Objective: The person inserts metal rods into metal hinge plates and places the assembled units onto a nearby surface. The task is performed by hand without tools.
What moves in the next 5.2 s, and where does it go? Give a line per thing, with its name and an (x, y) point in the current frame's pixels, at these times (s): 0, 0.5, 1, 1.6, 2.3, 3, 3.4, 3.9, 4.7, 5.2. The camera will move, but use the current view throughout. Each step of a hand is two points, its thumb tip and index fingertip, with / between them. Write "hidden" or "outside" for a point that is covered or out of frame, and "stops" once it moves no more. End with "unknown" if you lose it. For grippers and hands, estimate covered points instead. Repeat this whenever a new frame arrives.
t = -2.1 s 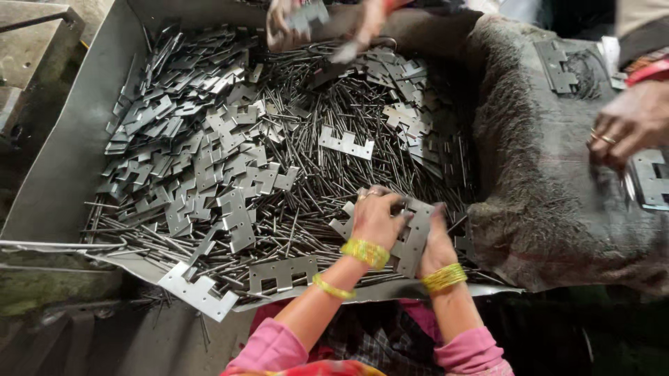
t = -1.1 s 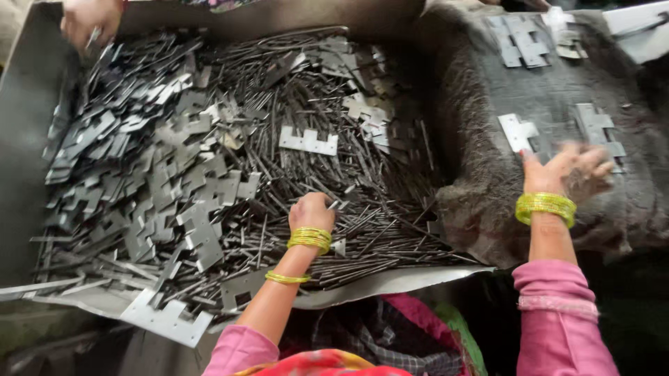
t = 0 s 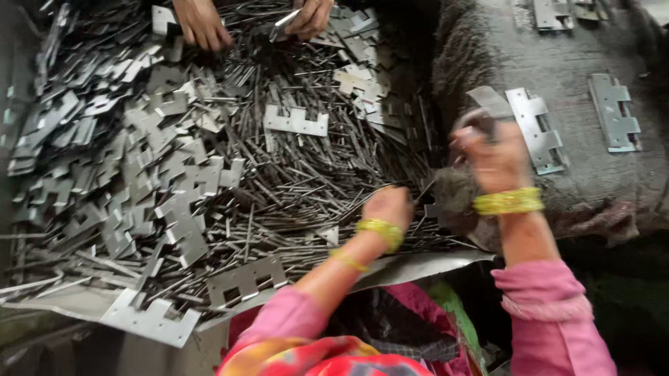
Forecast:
notched steel hinge plate: (486, 110) (497, 228) (395, 217) (370, 210) (400, 225) (547, 134) stops
notched steel hinge plate: (296, 122) (296, 122) (296, 122) (296, 122) (316, 124) (387, 209) (350, 204) (410, 177) (442, 198) (402, 211)
notched steel hinge plate: hidden hidden hidden hidden hidden hidden hidden hidden (350, 158) (321, 202)
left hand: (405, 204)/(400, 204) (359, 196)/(359, 190) (325, 196)/(320, 184) (355, 209)/(341, 198) (312, 126)/(311, 109) (392, 188)/(382, 171) (294, 191)/(295, 186) (397, 127)/(395, 118) (345, 154)/(337, 150) (299, 148)/(297, 142)
right hand: (461, 135)/(459, 136) (502, 200)/(489, 195) (390, 197)/(387, 186) (370, 188)/(359, 181) (407, 228)/(407, 210) (428, 190)/(427, 174) (369, 202)/(366, 199) (406, 197)/(403, 192) (438, 180)/(427, 176) (401, 191)/(393, 186)

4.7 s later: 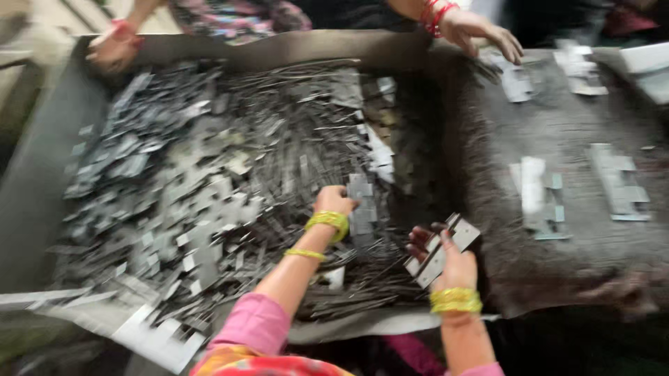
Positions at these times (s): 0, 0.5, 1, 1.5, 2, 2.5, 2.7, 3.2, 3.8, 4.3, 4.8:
notched steel hinge plate: (443, 251) (405, 260) (414, 264) (371, 271) (289, 297) (595, 170) (580, 157) (560, 161) stops
notched steel hinge plate: (362, 204) (329, 244) (342, 252) (333, 248) (320, 242) stops
notched steel hinge plate: hidden (322, 182) (353, 218) (353, 218) (353, 218) (353, 218) (353, 218) (362, 214) (265, 213) (286, 223) (296, 234)
notched steel hinge plate: hidden hidden hidden hidden hidden hidden hidden (440, 203) (343, 216) (356, 222) (353, 234)
left hand: (358, 200)/(350, 196) (313, 193)/(311, 187) (322, 245)/(326, 238) (340, 248)/(338, 238) (310, 271)/(310, 258) (279, 211)/(266, 197) (265, 206)/(266, 205) (373, 217)/(363, 211) (254, 204)/(250, 198) (277, 211)/(271, 206) (287, 215)/(285, 208)
right hand: (445, 231)/(434, 227) (409, 240)/(401, 234) (420, 243)/(412, 234) (396, 237)/(379, 233) (335, 246)/(338, 221) (556, 163)/(589, 162) (582, 162)/(620, 157) (435, 196)/(424, 183) (339, 222)/(357, 216) (370, 207)/(375, 207) (370, 210)/(382, 209)

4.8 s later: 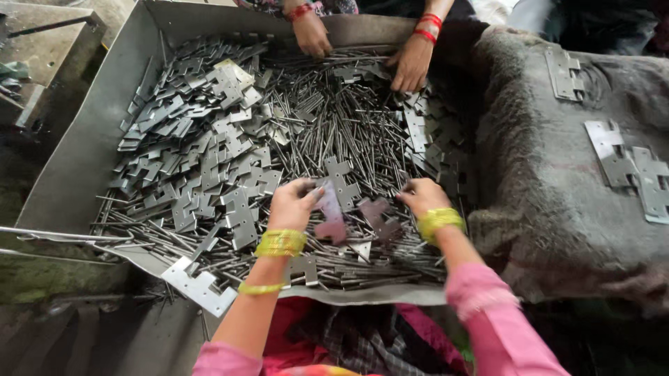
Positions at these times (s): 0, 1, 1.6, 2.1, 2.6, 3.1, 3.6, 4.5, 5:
notched steel hinge plate: (330, 209) (344, 214) (415, 225) (353, 242) (404, 228) (597, 153) (587, 182) stops
notched steel hinge plate: (380, 217) (449, 180) (422, 217) (360, 236) (409, 230) (601, 156) (593, 185) stops
left hand: (322, 191)/(319, 184) (336, 191)/(341, 186) (423, 198)/(418, 180) (343, 236)/(346, 227) (301, 185)/(298, 191) (261, 157)/(257, 140) (358, 193)/(357, 183) (374, 218)/(373, 214) (349, 219)/(350, 221)
right hand: (397, 198)/(408, 199) (421, 181)/(422, 182) (439, 198)/(416, 197) (348, 243)/(354, 211) (418, 247)/(417, 242) (594, 161)/outside (395, 203)/(386, 202) (440, 170)/(432, 166) (420, 194)/(421, 202)

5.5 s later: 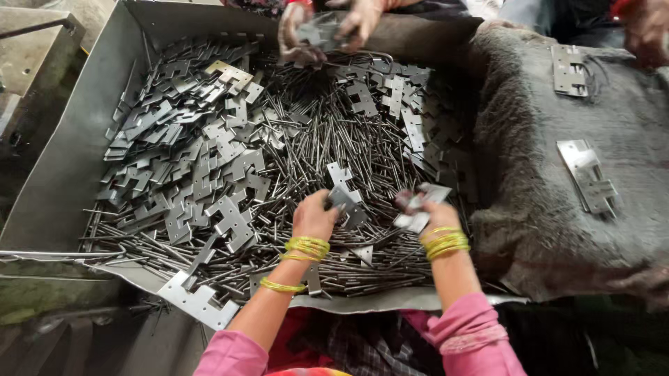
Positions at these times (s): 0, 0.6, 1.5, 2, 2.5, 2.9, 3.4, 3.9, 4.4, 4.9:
notched steel hinge plate: (345, 204) (345, 228) outside (644, 164) (644, 164) (644, 164) (644, 164) (644, 164) hidden hidden
notched steel hinge plate: (342, 180) (342, 180) (342, 180) (342, 180) (342, 180) (345, 182) (348, 185) (405, 212) (354, 209) (343, 255)
notched steel hinge plate: (266, 278) (266, 278) (291, 267) (410, 248) (388, 237) (406, 225) (424, 227) (403, 217) (357, 211) (346, 257)
notched steel hinge plate: (198, 301) (198, 301) (198, 301) (198, 301) (198, 301) (198, 301) (198, 301) (198, 301) (198, 301) (137, 257)
left hand: (343, 207)/(337, 198) (341, 222)/(327, 211) (268, 276)/(261, 264) (398, 245)/(397, 226) (316, 206)/(312, 203) (354, 158)/(349, 150) (342, 177)/(347, 174) (403, 191)/(402, 188) (348, 234)/(342, 223) (193, 246)/(197, 250)
right hand: (421, 197)/(423, 184) (356, 203)/(351, 195) (643, 195)/(666, 190) (453, 241)/(458, 207) (404, 235)/(392, 231) (423, 236)/(416, 222) (425, 208)/(419, 206) (414, 174)/(408, 172) (359, 199)/(352, 194) (355, 259)/(349, 248)

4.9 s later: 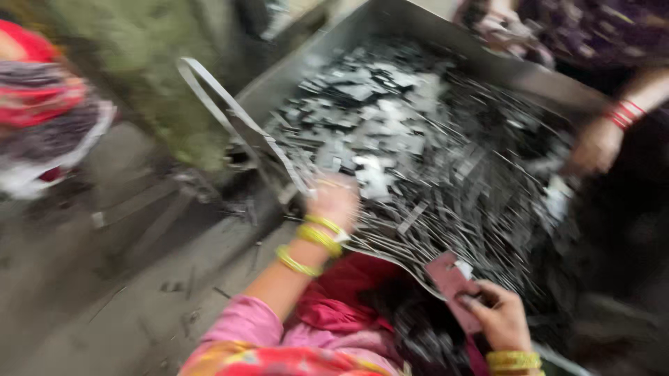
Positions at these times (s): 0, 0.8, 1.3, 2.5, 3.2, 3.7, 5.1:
notched steel hinge plate: (455, 287) outside outside outside outside hidden hidden
notched steel hinge plate: (458, 290) outside outside outside outside hidden hidden
notched steel hinge plate: (334, 172) (494, 279) (496, 298) (577, 355) (526, 305) (502, 281) outside
left hand: (347, 194)/(345, 200) (497, 272)/(497, 265) (463, 253)/(460, 250) (465, 264)/(465, 261) (550, 290)/(557, 285) (492, 268)/(476, 238) (535, 256)/(546, 251)
right hand: (458, 299)/(457, 286) (481, 319)/(509, 282) (497, 300)/(495, 299) (586, 344)/(578, 336) (560, 293)/(531, 276) (496, 271)/(494, 263) outside

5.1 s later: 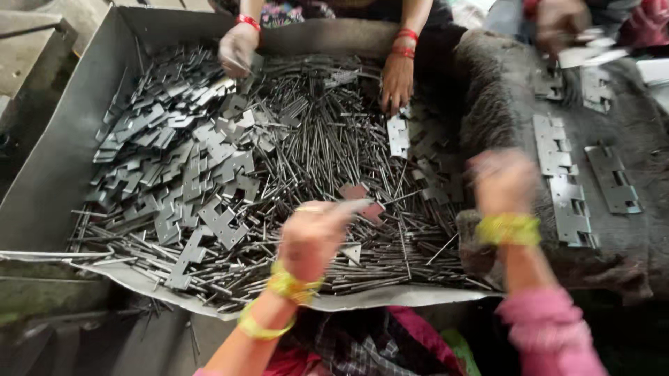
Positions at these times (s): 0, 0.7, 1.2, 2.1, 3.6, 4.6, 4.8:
notched steel hinge plate: (362, 203) (362, 203) (342, 225) (355, 208) (318, 262) (558, 145) (579, 144)
notched steel hinge plate: hidden hidden hidden hidden (354, 210) (343, 228) (417, 217)
left hand: (344, 220)/(350, 210) (365, 194)/(362, 192) (323, 232)/(326, 224) (311, 183)/(306, 177) (324, 254)/(324, 240) (341, 200)/(338, 199) (411, 173)/(412, 177)
right hand: (485, 163)/(486, 167) (417, 195)/(418, 185) (411, 199)/(418, 196) (411, 212)/(410, 214) (347, 231)/(351, 208) (537, 158)/(577, 147) (433, 211)/(424, 191)

